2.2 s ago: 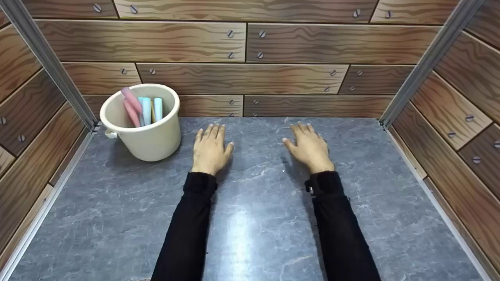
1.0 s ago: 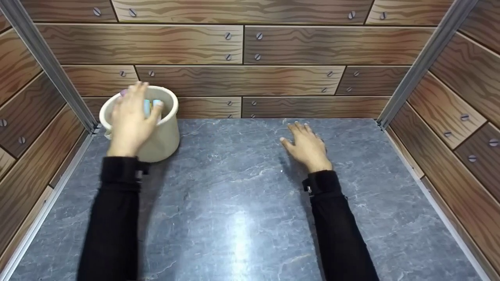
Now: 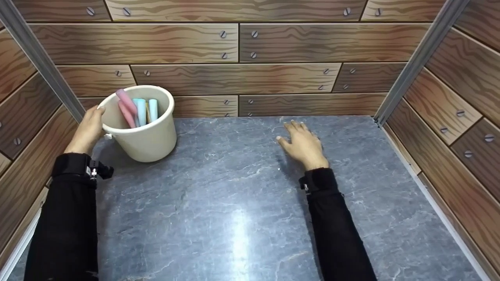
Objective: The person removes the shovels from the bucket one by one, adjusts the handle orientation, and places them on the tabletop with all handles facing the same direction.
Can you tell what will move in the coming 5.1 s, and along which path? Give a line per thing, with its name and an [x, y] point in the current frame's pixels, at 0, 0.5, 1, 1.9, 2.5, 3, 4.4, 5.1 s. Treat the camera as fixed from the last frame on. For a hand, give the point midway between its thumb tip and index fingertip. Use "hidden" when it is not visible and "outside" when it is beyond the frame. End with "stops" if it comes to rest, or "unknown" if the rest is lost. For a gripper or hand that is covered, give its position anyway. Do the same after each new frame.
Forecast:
cream plastic bucket: [141, 126] [141, 126] [164, 129] [201, 129] stops
left hand: [113, 111] [121, 124] [143, 124] [181, 116] [181, 124] [178, 118] [181, 127] [180, 127]

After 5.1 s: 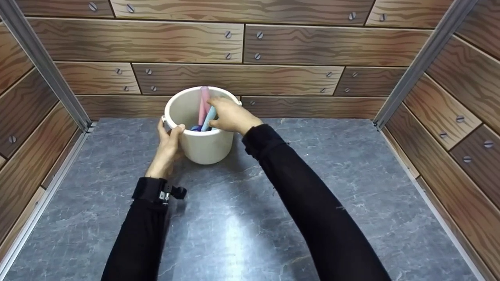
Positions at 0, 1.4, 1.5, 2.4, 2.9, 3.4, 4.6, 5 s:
light blue toy shovel: [208, 120] [205, 122] [205, 122] [206, 101] [225, 89] [254, 85] [305, 103] [307, 112]
right hand: [217, 117] [216, 124] [217, 122] [227, 102] [252, 92] [282, 92] [328, 110] [329, 117]

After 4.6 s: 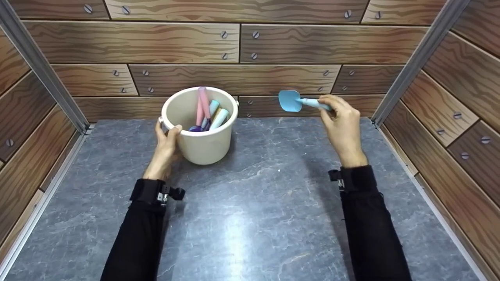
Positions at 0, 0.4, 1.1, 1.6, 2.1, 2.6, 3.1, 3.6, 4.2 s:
light blue toy shovel: [302, 101] [305, 110] [310, 119] [316, 124] [315, 129] [309, 131] [306, 132] [306, 133] [304, 124]
right hand: [325, 109] [326, 116] [329, 123] [333, 127] [329, 134] [323, 142] [315, 150] [318, 139] [312, 127]

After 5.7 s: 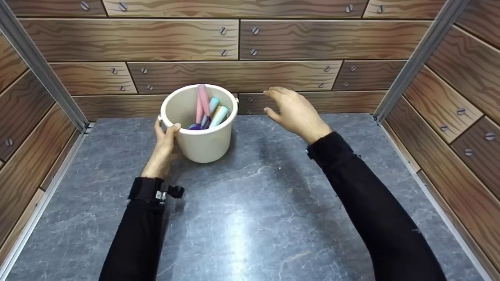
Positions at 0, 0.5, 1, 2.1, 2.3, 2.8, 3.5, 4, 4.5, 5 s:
cream plastic bucket: [202, 125] [210, 128] [227, 135] stops
purple shovel with pink handle: [206, 111] [206, 111] [206, 111] [206, 111] [235, 121] [235, 125] [242, 119] [250, 106] [260, 85] [280, 79]
left hand: [179, 126] [189, 128] [205, 132] stops
right hand: [272, 107] [261, 106] [254, 109] [238, 114] [240, 117] [243, 117] [250, 103] [262, 89] [283, 75] [303, 73]

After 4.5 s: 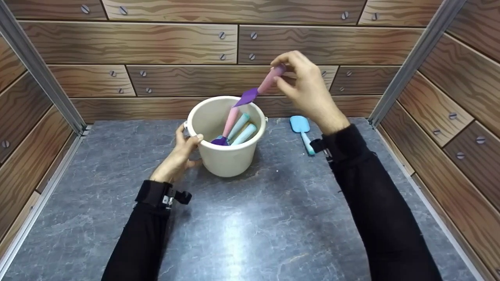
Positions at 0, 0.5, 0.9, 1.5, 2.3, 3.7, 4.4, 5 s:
purple shovel with pink handle: [259, 88] [279, 83] [290, 87] [297, 101] [299, 117] [291, 133] [285, 137] [281, 136]
right hand: [281, 79] [300, 77] [311, 84] [315, 101] [313, 117] [302, 135] [295, 150] [289, 158]

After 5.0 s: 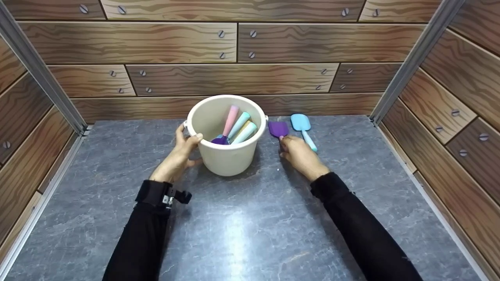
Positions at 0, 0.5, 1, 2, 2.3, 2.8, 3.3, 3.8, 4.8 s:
right hand: [290, 157] [287, 155] [286, 152] [287, 120] [282, 115] [265, 112] [253, 122] [246, 128] [250, 140]

